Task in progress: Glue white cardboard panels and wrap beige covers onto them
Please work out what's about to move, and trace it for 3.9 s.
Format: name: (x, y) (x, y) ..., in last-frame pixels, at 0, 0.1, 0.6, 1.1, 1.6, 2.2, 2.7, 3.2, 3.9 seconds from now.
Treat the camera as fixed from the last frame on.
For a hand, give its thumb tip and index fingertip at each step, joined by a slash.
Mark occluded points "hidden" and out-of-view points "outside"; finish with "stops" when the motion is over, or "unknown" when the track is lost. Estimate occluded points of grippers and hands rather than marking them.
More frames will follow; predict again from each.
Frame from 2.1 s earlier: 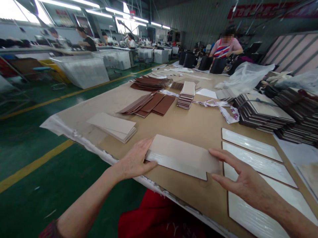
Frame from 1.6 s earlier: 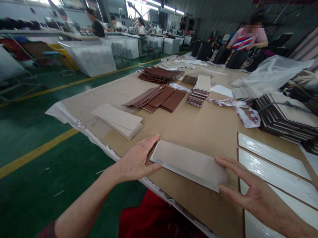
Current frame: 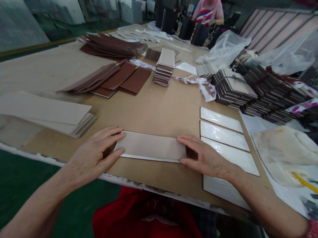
left hand: (122, 152)/(126, 135) (122, 152)/(127, 135) (124, 156)/(128, 134) (123, 154)/(126, 132) (123, 153)/(125, 131) (123, 154)/(125, 133) (123, 155)/(126, 133) (122, 154)/(127, 135) (142, 182)/(141, 145)
right hand: (183, 159)/(175, 140) (183, 160)/(176, 140) (182, 161)/(175, 141) (183, 159)/(176, 140) (183, 158)/(177, 140) (182, 160)/(177, 141) (182, 163)/(176, 143) (182, 163)/(176, 144) (166, 177)/(164, 148)

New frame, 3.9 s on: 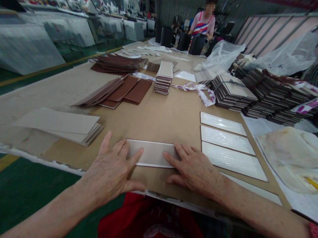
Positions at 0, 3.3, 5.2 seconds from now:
beige cover sheet: (151, 153) hidden (165, 68)
beige cover sheet: (59, 120) (59, 120) (132, 178)

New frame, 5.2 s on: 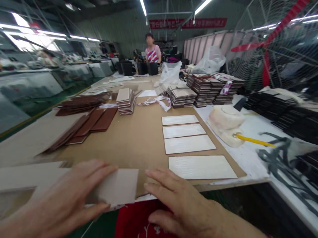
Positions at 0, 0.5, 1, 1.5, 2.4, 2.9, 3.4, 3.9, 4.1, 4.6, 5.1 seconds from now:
beige cover sheet: (89, 186) (190, 146) (232, 132) (188, 159) (150, 173) (149, 174) (144, 177) (142, 177) stops
white glued cardboard panel: (200, 167) (200, 167) (203, 166) (150, 168) (129, 178) (134, 177) (133, 176) (134, 174) (134, 175) (133, 174) (137, 174)
left hand: (103, 189)/(108, 166) (163, 175)/(161, 146) (181, 180)/(180, 158) (124, 184)/(129, 159) (109, 191)/(112, 161) (108, 188)/(113, 162) (110, 187)/(116, 167) (110, 188)/(116, 168) (110, 188)/(116, 168) (108, 187)/(117, 173) (125, 202)/(130, 174)
right hand: (153, 220)/(146, 190) (219, 177)/(221, 154) (252, 174)/(257, 154) (214, 180)/(207, 157) (172, 177)/(160, 158) (171, 176)/(158, 159) (169, 181)/(156, 164) (169, 182)/(158, 165) (169, 182)/(158, 167) (167, 181)/(157, 169) (158, 196)/(153, 174)

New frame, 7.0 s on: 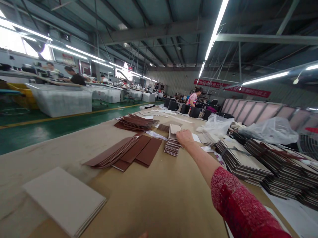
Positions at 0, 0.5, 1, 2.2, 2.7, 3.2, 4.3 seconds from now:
beige cover sheet: (65, 197) (65, 197) (65, 197) (65, 197) (67, 199) outside outside
right hand: (176, 138)/(177, 134) (195, 153)/(190, 143) outside unknown

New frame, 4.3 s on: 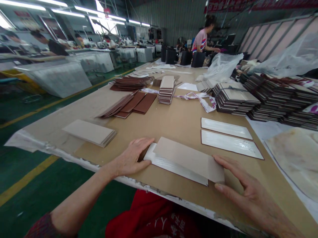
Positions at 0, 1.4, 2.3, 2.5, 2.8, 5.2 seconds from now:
beige cover sheet: (189, 159) (178, 164) (177, 164) (176, 163) (176, 163) (175, 67)
white glued cardboard panel: (175, 167) (179, 167) (175, 166) (174, 166) (174, 165) (178, 73)
left hand: (149, 161)/(155, 140) (150, 163)/(156, 148) (150, 165)/(155, 149) (150, 165)/(155, 149) (149, 165)/(155, 149) (143, 162)/(143, 139)
right hand: (219, 181)/(216, 158) (206, 181)/(201, 161) (207, 185)/(199, 162) (208, 186)/(199, 162) (208, 184)/(199, 162) (188, 81)/(186, 75)

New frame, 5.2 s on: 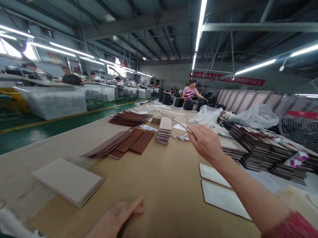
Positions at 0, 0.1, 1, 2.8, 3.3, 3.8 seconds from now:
beige cover sheet: (178, 122) (175, 117) (168, 124) stops
beige cover sheet: (68, 178) (68, 178) (68, 178) (68, 178) (72, 176) (128, 200)
right hand: (189, 134)/(186, 128) (181, 124)/(180, 120) (182, 149)/(179, 141) unknown

